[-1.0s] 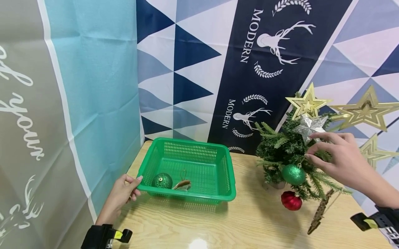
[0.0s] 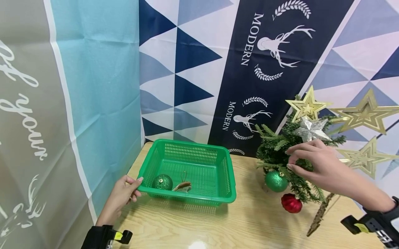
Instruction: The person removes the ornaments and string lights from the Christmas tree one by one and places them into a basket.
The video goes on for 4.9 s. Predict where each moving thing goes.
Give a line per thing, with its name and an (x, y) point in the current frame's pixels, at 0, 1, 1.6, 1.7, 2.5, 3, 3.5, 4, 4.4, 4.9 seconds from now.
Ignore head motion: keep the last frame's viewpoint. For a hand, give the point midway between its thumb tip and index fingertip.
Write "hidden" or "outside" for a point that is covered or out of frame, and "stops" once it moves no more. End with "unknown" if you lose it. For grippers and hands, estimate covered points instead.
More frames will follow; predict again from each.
green glitter ball ornament: (276, 181) (256, 179) (249, 180) (249, 181) (243, 184) (235, 184) (231, 184) (228, 184) (224, 186) (222, 188)
right hand: (296, 168) (275, 166) (266, 168) (265, 168) (258, 171) (251, 170) (246, 171) (244, 172) (241, 175) (237, 178)

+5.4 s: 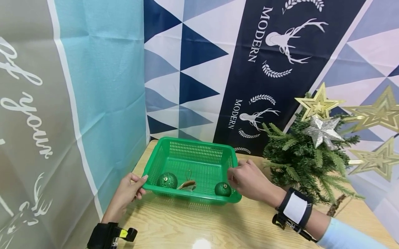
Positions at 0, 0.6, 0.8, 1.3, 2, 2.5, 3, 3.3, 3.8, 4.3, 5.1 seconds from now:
red ball ornament: (304, 206) (304, 206) (304, 206) (304, 206) (304, 206) (304, 206) (304, 206) (302, 207) (302, 206) (303, 204) (296, 206)
right hand: (238, 182) (237, 186) (237, 188) (243, 181) (318, 180) (323, 190) (320, 191) (320, 194) (326, 187) (330, 180) (319, 181)

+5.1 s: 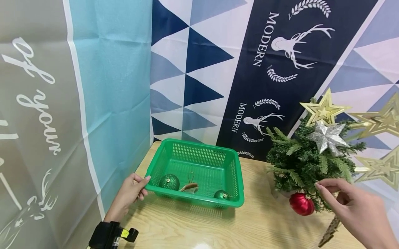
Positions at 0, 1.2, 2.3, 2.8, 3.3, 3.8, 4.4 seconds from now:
red ball ornament: (302, 204) (293, 201) (286, 201) (283, 200) (278, 197) (271, 195) (264, 192)
right hand: (323, 186) (314, 186) (304, 187) (300, 186) (294, 182) (288, 180) (282, 178)

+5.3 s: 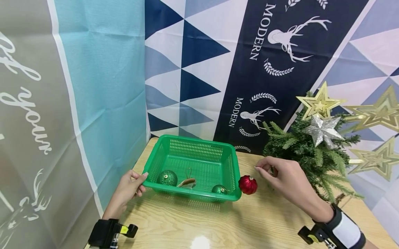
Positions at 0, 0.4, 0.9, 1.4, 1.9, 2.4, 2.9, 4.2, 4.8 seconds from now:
red ball ornament: (247, 185) (243, 185) (236, 186) (230, 185) (227, 185) (223, 184) (218, 185) (206, 187) (205, 187)
right hand: (263, 169) (257, 170) (249, 171) (243, 170) (239, 171) (234, 172) (229, 172) (222, 186) (240, 187)

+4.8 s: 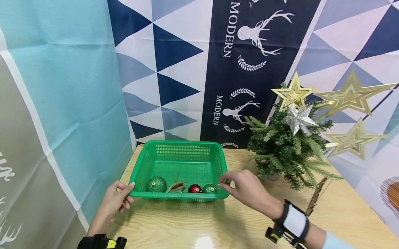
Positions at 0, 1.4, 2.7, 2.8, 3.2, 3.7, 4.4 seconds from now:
silver glitter star: (299, 119) (299, 119) (300, 115) (300, 115) (293, 121) (288, 127) (278, 134)
right hand: (226, 186) (324, 127) (330, 122) (330, 123) (324, 129) (319, 135) (309, 141)

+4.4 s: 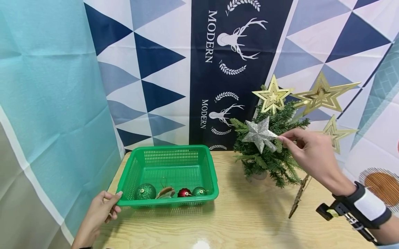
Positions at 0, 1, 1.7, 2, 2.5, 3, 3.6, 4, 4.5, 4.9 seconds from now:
silver glitter star: (259, 134) (253, 140) (248, 144) (246, 146) (239, 150) (235, 153) (230, 157) (226, 161) (221, 165) (216, 169)
right hand: (288, 139) (278, 146) (273, 149) (270, 151) (261, 154) (259, 156) (253, 159) (249, 162) (242, 164) (237, 168)

